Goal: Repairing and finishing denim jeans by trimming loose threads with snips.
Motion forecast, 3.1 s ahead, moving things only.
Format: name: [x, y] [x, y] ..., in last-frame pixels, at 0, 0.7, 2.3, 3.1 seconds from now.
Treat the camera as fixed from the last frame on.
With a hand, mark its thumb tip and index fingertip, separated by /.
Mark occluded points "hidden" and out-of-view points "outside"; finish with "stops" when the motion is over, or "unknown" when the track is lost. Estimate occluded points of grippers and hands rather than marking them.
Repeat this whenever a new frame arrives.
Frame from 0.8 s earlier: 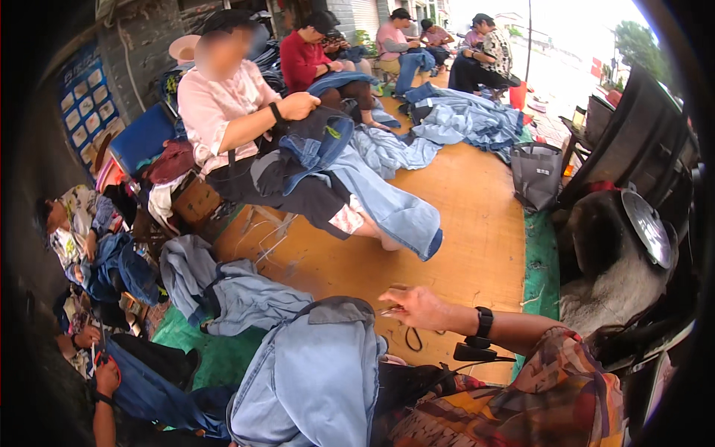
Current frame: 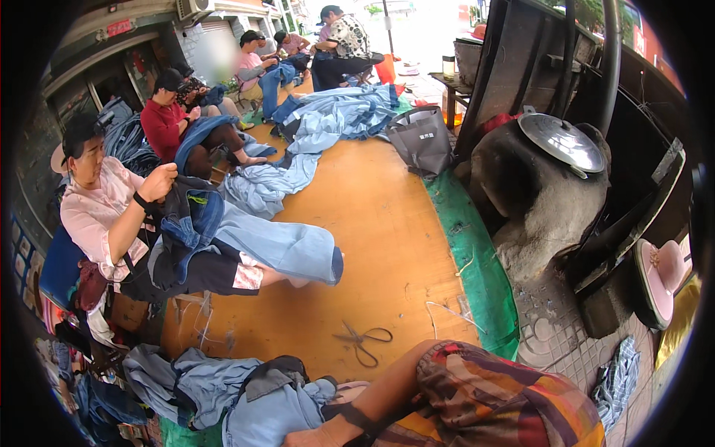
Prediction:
light blue denim jeans: [271, 413] outside outside outside
small metal thread snips: [305, 423] outside [237, 398] outside
right hand: outside outside [228, 407]/[213, 399] outside

